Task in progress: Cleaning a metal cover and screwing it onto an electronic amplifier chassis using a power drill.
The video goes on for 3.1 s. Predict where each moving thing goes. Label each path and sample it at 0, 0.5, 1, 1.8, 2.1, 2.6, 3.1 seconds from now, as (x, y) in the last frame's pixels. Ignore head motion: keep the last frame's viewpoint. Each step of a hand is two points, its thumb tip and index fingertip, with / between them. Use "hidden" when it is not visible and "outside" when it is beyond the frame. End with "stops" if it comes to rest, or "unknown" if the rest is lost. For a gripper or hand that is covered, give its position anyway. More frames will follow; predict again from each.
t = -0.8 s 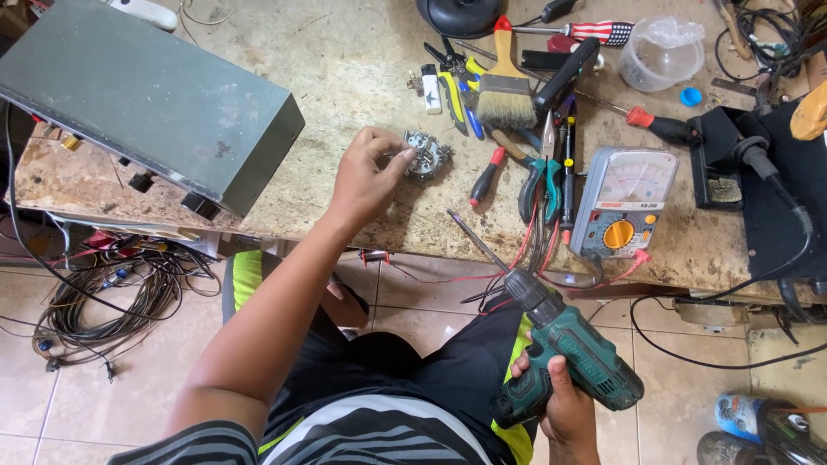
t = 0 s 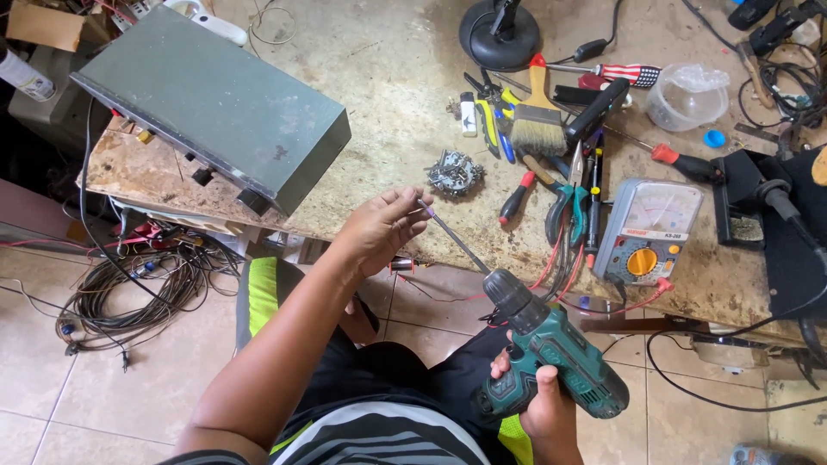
teal cordless drill: (549, 346) (518, 344) (504, 337) (492, 328) (479, 317) (456, 295) (450, 289)
small metal screw: (420, 203) (378, 220) (355, 224) (347, 221) (332, 210) (309, 202) (299, 201)
left hand: (414, 194)/(422, 193) (370, 213)/(377, 219) (345, 217)/(355, 219) (335, 222)/(337, 214) (307, 204)/(280, 166) (289, 208)/(281, 165) (290, 208)/(284, 166)
right hand: (550, 370)/(509, 338) (516, 366)/(483, 339) (500, 356)/(465, 346) (485, 353)/(454, 352) (469, 336)/(447, 343) (446, 309)/(428, 334) (440, 301)/(422, 323)

